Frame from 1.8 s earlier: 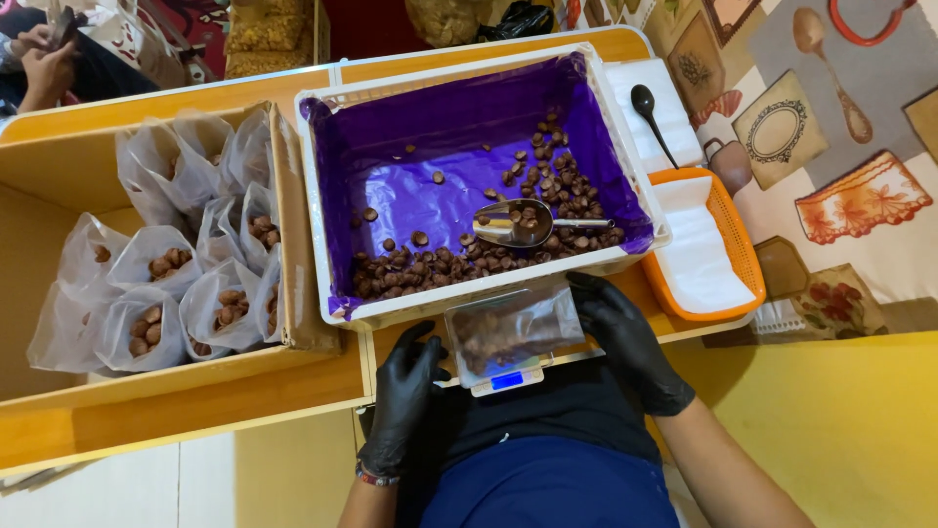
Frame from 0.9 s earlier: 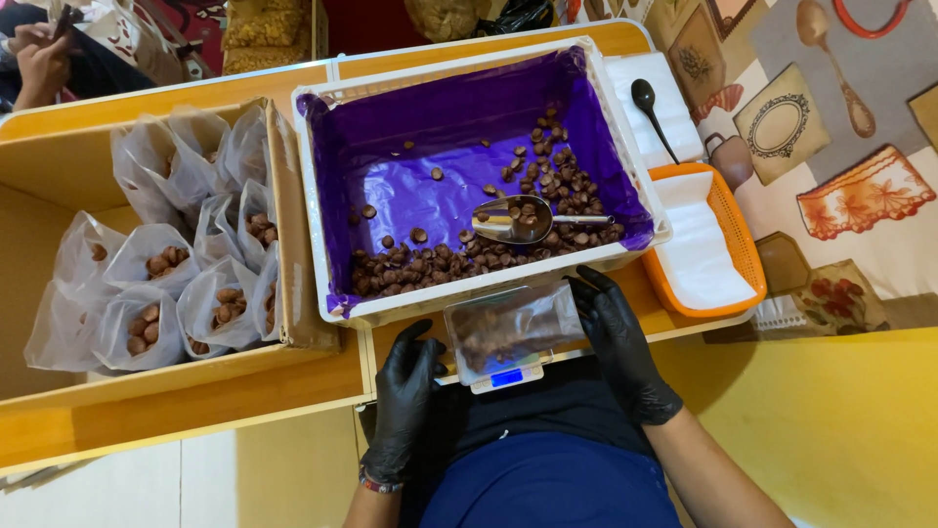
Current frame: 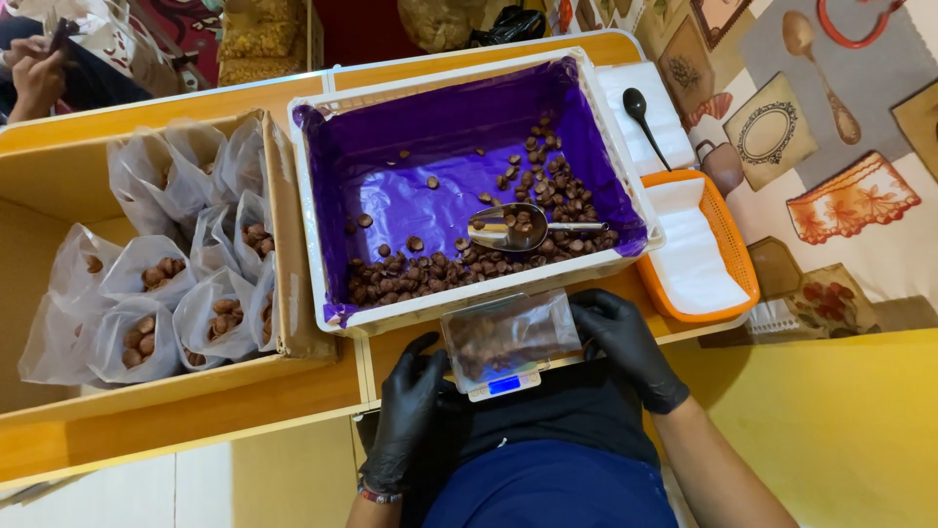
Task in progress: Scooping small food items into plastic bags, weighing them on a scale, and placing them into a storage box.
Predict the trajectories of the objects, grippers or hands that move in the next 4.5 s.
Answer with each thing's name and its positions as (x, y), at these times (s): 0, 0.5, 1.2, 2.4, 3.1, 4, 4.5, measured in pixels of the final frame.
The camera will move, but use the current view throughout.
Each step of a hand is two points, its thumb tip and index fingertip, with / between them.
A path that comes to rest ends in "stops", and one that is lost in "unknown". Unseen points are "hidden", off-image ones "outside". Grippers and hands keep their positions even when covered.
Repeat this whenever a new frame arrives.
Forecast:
clear plastic bag of brown snacks: (510, 334) (511, 341) (445, 298) (402, 202) (416, 202) (435, 196) (427, 190)
metal scoop: (514, 227) (514, 227) hidden (518, 193) (538, 88) (497, 82) (523, 53)
left hand: (442, 354)/(438, 335) (414, 367)/(397, 344) (460, 348)/(430, 283) (362, 227)/(371, 221) (378, 234)/(386, 213) (401, 238)/(416, 208) (392, 240)/(413, 211)
right hand: (569, 305)/(564, 308) (545, 322)/(548, 330) (502, 219)/(484, 214) (573, 195)/(563, 179) (617, 84)/(616, 50) (598, 29)/(575, 58) (599, 91)/(613, 74)

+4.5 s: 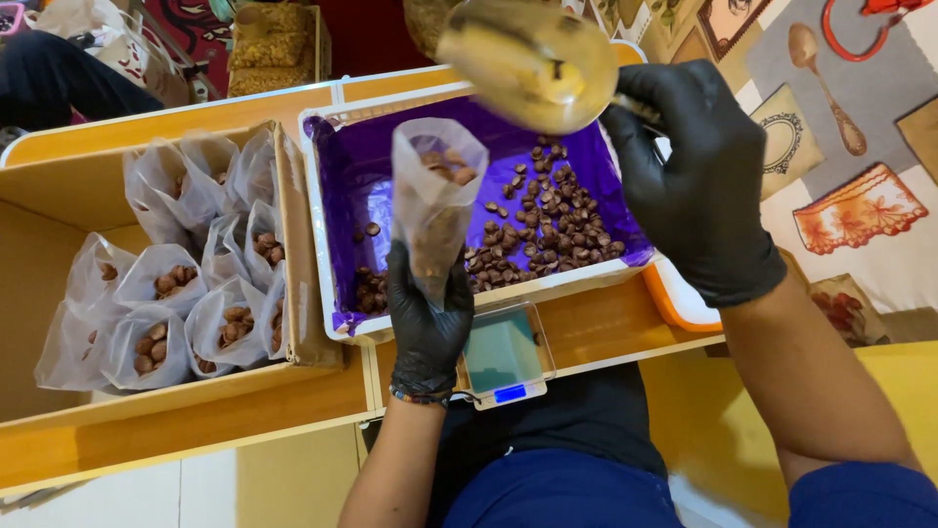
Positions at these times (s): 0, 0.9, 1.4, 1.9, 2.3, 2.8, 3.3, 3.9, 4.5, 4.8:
clear plastic bag of brown snacks: (437, 198) (461, 319) (484, 338) (526, 346) (540, 343) (518, 342) stops
metal scoop: (535, 66) (527, 243) stops
left hand: (402, 247)/(422, 219) (483, 374)/(442, 316) (433, 343)/(478, 313) (471, 364)/(494, 342) (461, 390)/(467, 401) (458, 359)/(449, 339) (435, 355)/(434, 335) (444, 363)/(436, 332) stops
right hand: (609, 103)/(623, 87) (541, 282)/(526, 260) (537, 316)/(525, 263) (574, 302)/(559, 308) (598, 311)/(589, 299) (566, 318)/(554, 304) (587, 305)/(570, 286) (597, 308)/(576, 288) stops

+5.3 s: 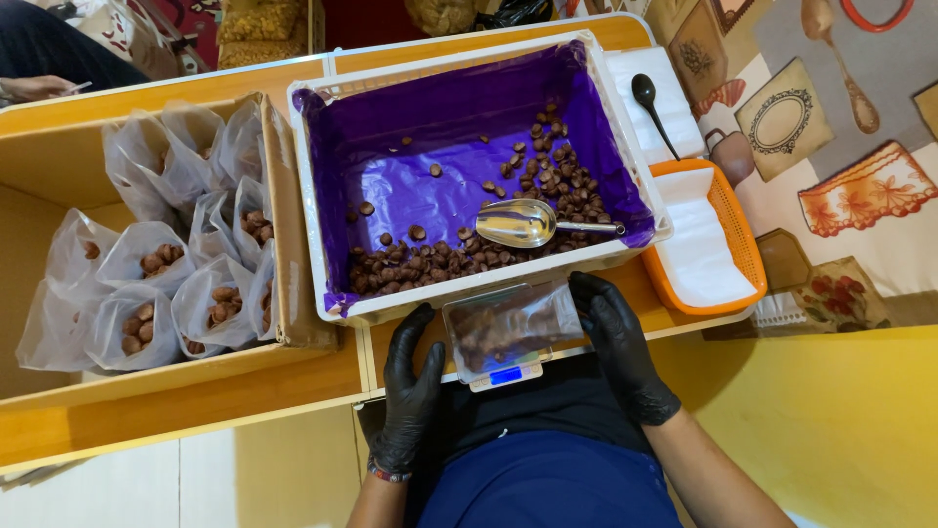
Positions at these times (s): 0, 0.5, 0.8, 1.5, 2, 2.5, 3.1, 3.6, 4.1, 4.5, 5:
clear plastic bag of brown snacks: (511, 324) (511, 324) (511, 324) (511, 324) (512, 326) (516, 306) (376, 243) (306, 177) (299, 186) (285, 201) (300, 197)
metal scoop: (523, 223) (523, 223) (523, 223) (523, 223) (523, 223) (523, 223) (520, 225) (506, 214) (437, 221) (402, 230) (423, 185)
left hand: (438, 345)/(429, 313) (438, 345)/(430, 312) (439, 345)/(429, 312) (438, 344)/(430, 312) (438, 347)/(430, 315) (425, 350)/(446, 338) (348, 289)/(380, 265) (296, 241)/(312, 210) (288, 252)/(301, 217) (271, 265)/(287, 232) (283, 263)/(297, 232)
right hand: (595, 298)/(577, 276) (590, 300)/(575, 279) (591, 301)/(577, 277) (582, 307)/(574, 289) (570, 324)/(571, 323) (548, 304)/(550, 302) (545, 201)/(547, 191) (551, 215)/(554, 209) (480, 212)/(475, 207) (442, 223)/(434, 219) (465, 195)/(461, 177)

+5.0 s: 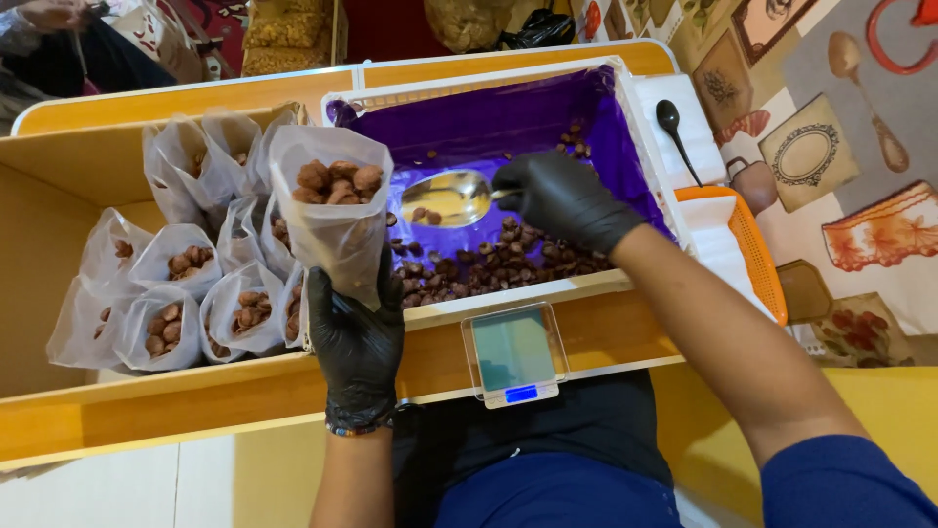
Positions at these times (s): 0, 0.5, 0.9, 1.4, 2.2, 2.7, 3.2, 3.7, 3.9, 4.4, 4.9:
clear plastic bag of brown snacks: (334, 205) (440, 191) (448, 187) (452, 259) (481, 281) (491, 303) (537, 329) (583, 347) (558, 350) (542, 345) (530, 350)
metal scoop: (451, 198) (522, 74) (534, 49) (548, 221) stops
left hand: (316, 270)/(329, 240) (413, 243)/(416, 214) (425, 245)/(439, 216) (474, 338)/(422, 281) (450, 324)/(466, 290) (450, 334)/(468, 303) (488, 355)/(534, 343) (453, 375)/(467, 378) (460, 374)/(458, 366) (474, 378)/(465, 353) (475, 374)/(468, 355)
right hand: (493, 210)/(489, 192) (614, 64)/(607, 41) (624, 85)/(628, 40) (588, 230)/(588, 225) (531, 333)/(514, 281) (540, 345)/(535, 336) (601, 344)/(592, 338) (630, 354)/(625, 345) (602, 359)/(601, 351) (586, 356)/(588, 348) (594, 355)/(589, 350)

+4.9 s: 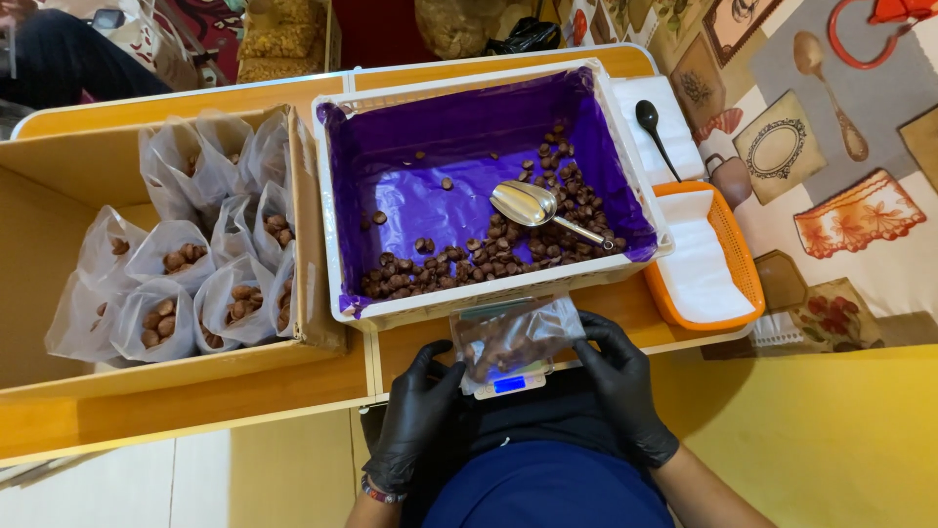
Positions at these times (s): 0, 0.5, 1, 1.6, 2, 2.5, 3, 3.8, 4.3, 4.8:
clear plastic bag of brown snacks: (516, 339) (518, 338) (520, 338) (520, 338) (520, 338) (524, 335) (533, 325) (532, 341) (515, 342) (523, 335)
left hand: (463, 362)/(456, 345) (457, 360)/(452, 342) (450, 359)/(441, 326) (454, 358)/(443, 325) (451, 360)/(441, 326) (449, 358)/(443, 330) (451, 364)/(449, 345) (525, 341)/(508, 320) stops
right hand: (578, 343)/(573, 337) (579, 341)/(577, 324) (602, 328)/(594, 291) (598, 329)/(594, 292) (584, 329)/(582, 309) (580, 328)/(579, 325) (567, 325)/(574, 320) (556, 331)/(539, 329) (541, 337)/(519, 314) (559, 335)/(545, 313)

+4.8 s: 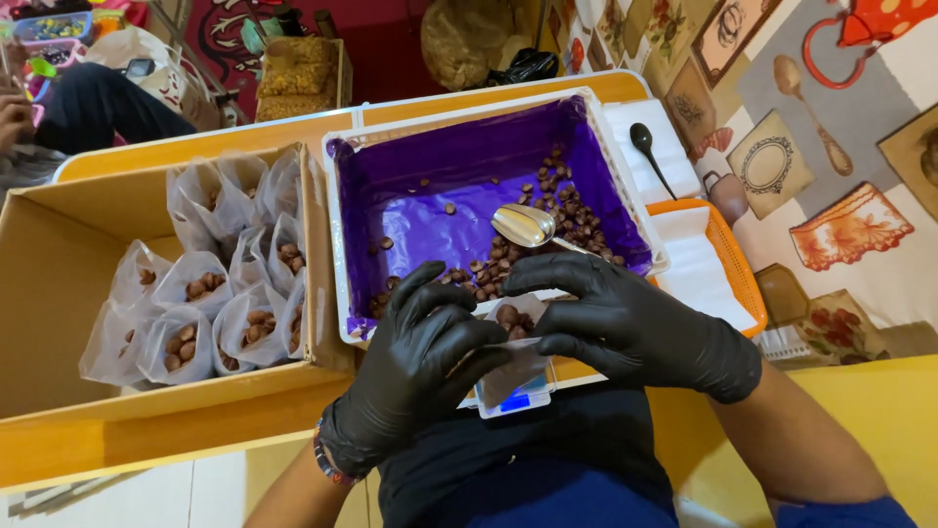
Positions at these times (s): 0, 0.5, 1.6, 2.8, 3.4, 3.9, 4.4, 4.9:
clear plastic bag of brown snacks: (513, 349) (507, 352) (529, 341) (517, 362) (524, 332) (546, 343) (531, 339) (524, 319)
left hand: (512, 350)/(497, 336) (511, 342)/(505, 335) (542, 326)/(529, 328) (510, 316)/(514, 302) (504, 306)/(496, 292) (531, 349)/(546, 305) (517, 325)/(500, 319) (541, 332)/(510, 313)
right hand: (543, 348)/(532, 327) (543, 348)/(526, 319) (528, 399)/(513, 285) (521, 396)/(499, 334) (508, 364)/(502, 305) (545, 362)/(528, 307) (538, 366)/(522, 304) (518, 356)/(513, 296)

